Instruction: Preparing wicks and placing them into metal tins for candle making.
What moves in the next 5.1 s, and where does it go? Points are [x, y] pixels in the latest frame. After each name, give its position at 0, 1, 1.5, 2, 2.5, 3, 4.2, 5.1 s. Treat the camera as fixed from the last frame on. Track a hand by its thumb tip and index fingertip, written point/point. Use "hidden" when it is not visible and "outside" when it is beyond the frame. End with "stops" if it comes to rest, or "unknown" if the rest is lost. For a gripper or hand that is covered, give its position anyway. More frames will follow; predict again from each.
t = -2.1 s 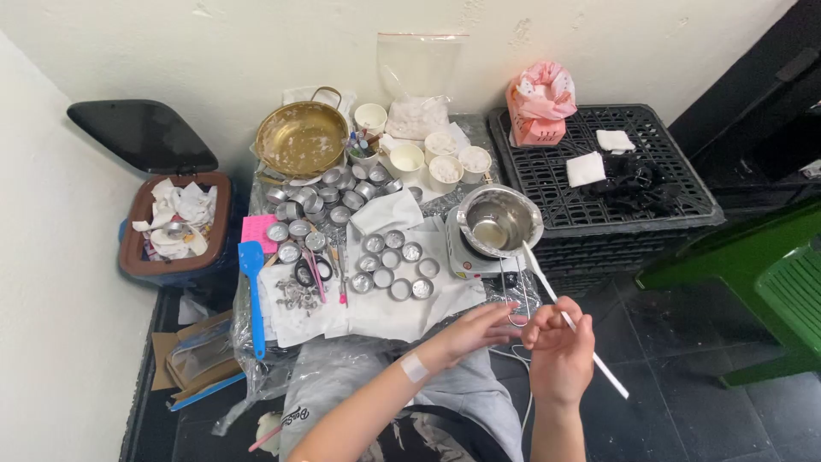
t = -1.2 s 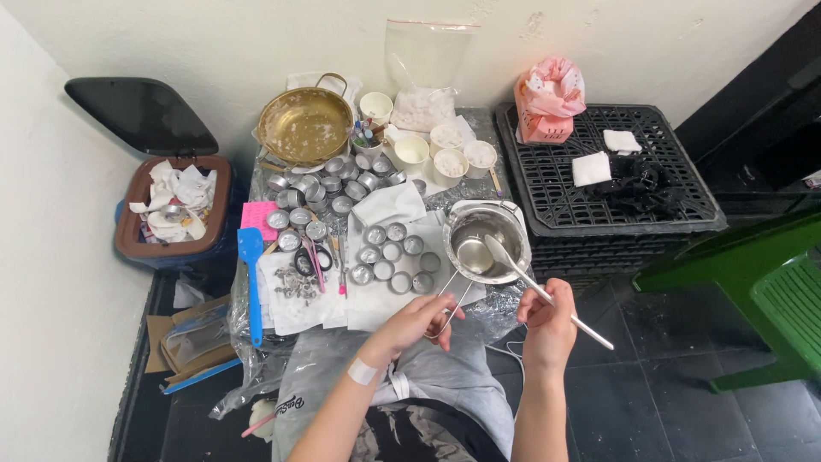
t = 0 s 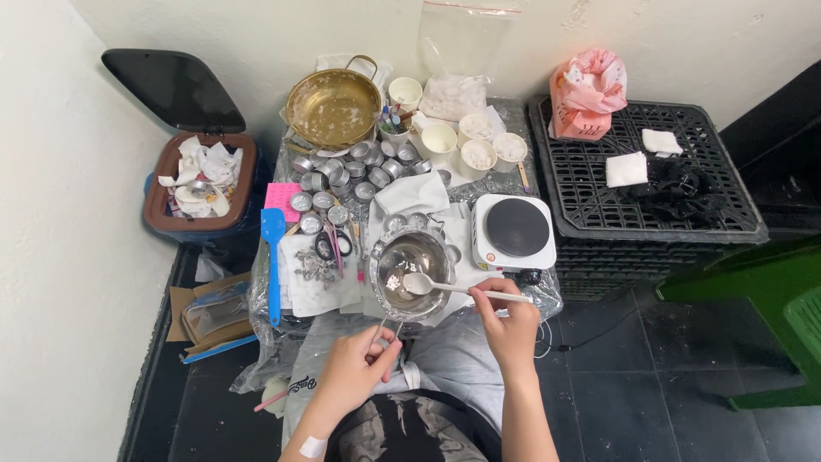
steel melting pot with wire handle: [412, 273] [376, 262] [359, 256] [360, 255] [361, 255] [381, 261] [342, 254] [320, 250]
long white plastic spoon: [468, 290] [500, 283] [504, 292] [499, 296] [496, 293] [468, 280] [450, 261] [434, 269]
left hand: [398, 347]/[394, 346] [372, 329]/[373, 332] [359, 325]/[360, 326] [361, 325]/[361, 328] [365, 327]/[362, 329] [375, 332]/[369, 332] [353, 320]/[350, 322] [340, 316]/[340, 318]
right hand: [473, 289]/[478, 289] [520, 283]/[520, 285] [516, 294]/[519, 295] [504, 300]/[510, 298] [500, 296]/[507, 294] [487, 281]/[486, 280] [476, 257]/[470, 260] [443, 270]/[447, 267]

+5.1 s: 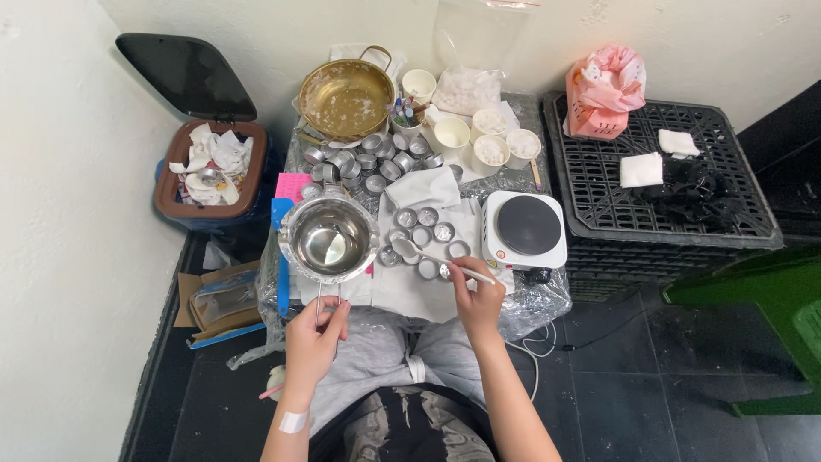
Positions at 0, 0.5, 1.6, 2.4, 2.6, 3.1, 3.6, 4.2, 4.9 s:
steel melting pot with wire handle: [328, 240] [337, 237] [371, 249] [374, 246] [367, 247] [328, 242] [331, 241] [336, 244] [379, 254]
long white plastic spoon: [443, 262] [442, 260] [445, 257] [434, 255] [443, 244] [458, 235] [451, 247] [454, 248] [444, 260]
left hand: [347, 307]/[347, 308] [353, 306]/[348, 309] [370, 315]/[364, 315] [374, 315]/[370, 314] [368, 314]/[365, 314] [344, 307]/[344, 307] [345, 308]/[345, 309] [349, 310]/[348, 311] [370, 322]/[366, 318]
right hand: [452, 264]/[456, 261] [453, 264]/[457, 260] [458, 256]/[455, 255] [463, 249]/[453, 251] [475, 240]/[465, 244] [486, 233]/[476, 235] [465, 250]/[466, 249] [473, 252]/[472, 250] [454, 259]/[453, 257]

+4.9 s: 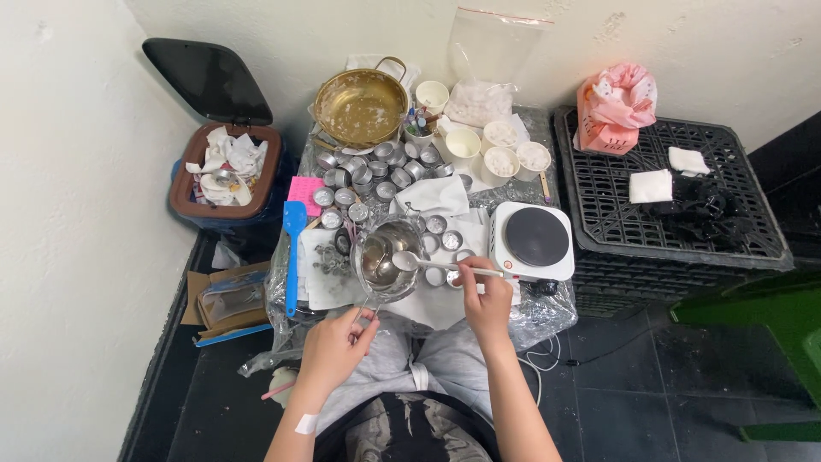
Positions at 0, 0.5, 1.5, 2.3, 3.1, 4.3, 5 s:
steel melting pot with wire handle: [389, 258] [396, 256] [368, 235] [359, 240] [362, 242] [393, 259] [395, 253]
long white plastic spoon: [453, 267] [443, 268] [469, 233] [456, 239] [456, 238] [441, 264] [471, 247]
left hand: [378, 324]/[373, 320] [383, 323]/[378, 319] [375, 298]/[374, 298] [367, 304]/[366, 306] [369, 307]/[367, 309] [381, 323]/[374, 320] [390, 319]/[387, 316]
right hand: [463, 266]/[462, 264] [474, 261]/[466, 264] [496, 232]/[488, 234] [463, 246]/[466, 243] [465, 243]/[465, 240] [467, 255]/[458, 257] [503, 247]/[491, 247]

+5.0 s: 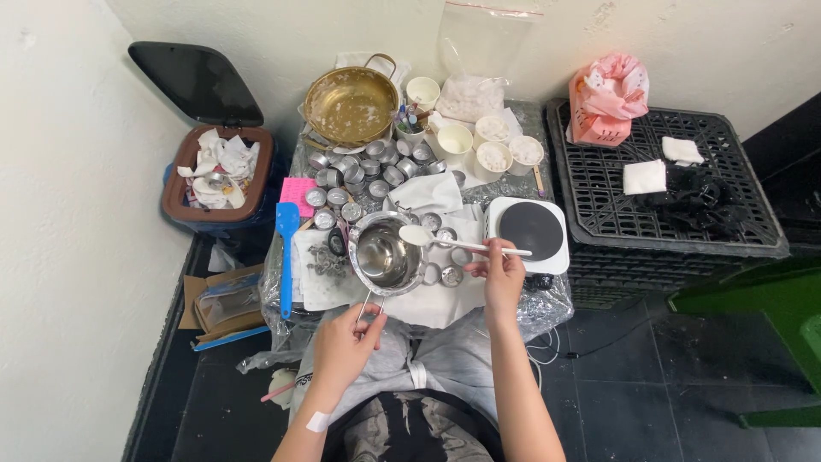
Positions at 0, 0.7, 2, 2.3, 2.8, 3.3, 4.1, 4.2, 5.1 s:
steel melting pot with wire handle: [387, 253] [349, 240] [350, 242] [366, 248] [405, 269] [412, 266] [371, 247] [369, 247] [380, 253]
long white plastic spoon: [464, 244] [483, 238] [480, 239] [480, 251] [458, 267] [454, 270] [500, 252] [498, 253] [507, 262]
left hand: [384, 319]/[381, 316] [359, 311]/[358, 307] [359, 314]/[356, 309] [366, 319]/[362, 310] [381, 335]/[378, 318] [386, 333]/[382, 314] [366, 319]/[353, 324] [364, 320]/[352, 324] [369, 327]/[355, 332]
right hand: [497, 243]/[485, 243] [500, 239]/[497, 237] [494, 244]/[493, 241] [519, 254]/[505, 254] [480, 258]/[475, 260] [491, 264]/[480, 266] [520, 256]/[517, 255] [515, 258]/[513, 256] [545, 267]/[534, 264]

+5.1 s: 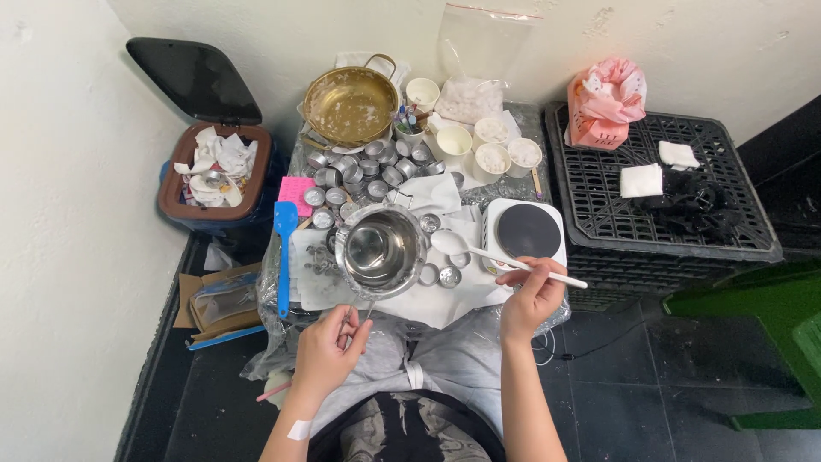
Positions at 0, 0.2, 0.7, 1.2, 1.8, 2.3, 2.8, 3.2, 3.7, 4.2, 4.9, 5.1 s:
steel melting pot with wire handle: [381, 250] [401, 262] [409, 267] [419, 268] [348, 250] [351, 254] [353, 255] [355, 256] [443, 238] [534, 230] [537, 223] [537, 223]
long white plastic spoon: [507, 261] [473, 261] [457, 274] [464, 273] [509, 254] [492, 255] [484, 257] [490, 255] [595, 296] [657, 313] [505, 282] [431, 284]
left hand: [369, 324]/[355, 328] [378, 332]/[363, 332] [378, 337]/[368, 334] [387, 336]/[376, 331] [341, 325]/[335, 318] [342, 328]/[336, 321] [343, 331]/[337, 324] [345, 332]/[340, 325] [417, 311]/[416, 299] [520, 299]/[518, 284] [473, 293]/[482, 277] [416, 305]/[425, 289]
right hand: [545, 266]/[533, 263] [500, 260]/[494, 258] [476, 269]/[469, 273] [502, 266]/[490, 269] [531, 257]/[526, 256] [503, 263]/[503, 258] [492, 265]/[494, 260] [503, 264]/[503, 259] [638, 318]/[619, 313] [691, 355]/[670, 345] [512, 310]/[515, 300] [445, 316]/[443, 306]

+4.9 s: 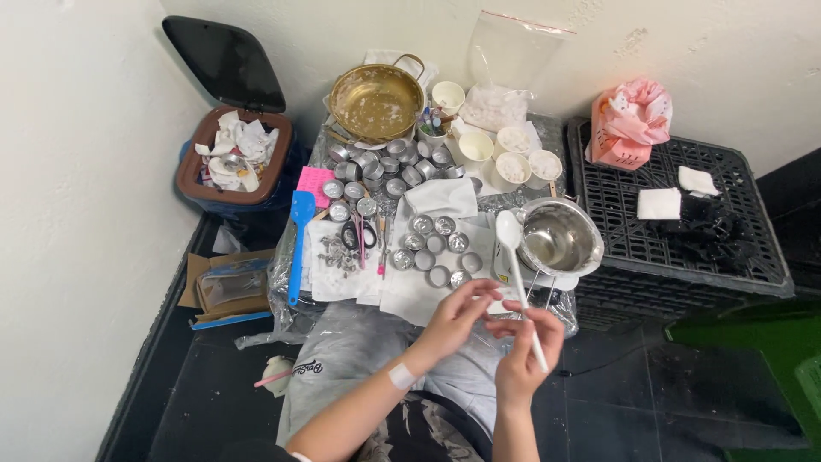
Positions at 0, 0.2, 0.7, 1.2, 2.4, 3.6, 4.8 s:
long white plastic spoon: [523, 294] [448, 288] [344, 277] [304, 235] [316, 233] stops
small candle wick with metal tab: hidden hidden hidden hidden hidden [327, 249] [421, 290]
left hand: [488, 301]/[497, 286] [431, 307]/[440, 292] [343, 285]/[346, 285] [313, 251]/[305, 251] [333, 265]/[327, 252] [327, 252]/[326, 250] [420, 299]/[414, 288]
right hand: [528, 322]/[531, 313] [459, 321]/[457, 311] [367, 347]/[376, 310] [379, 355]/[383, 325] [376, 358]/[380, 332] [384, 355]/[385, 336] [431, 295]/[429, 289]

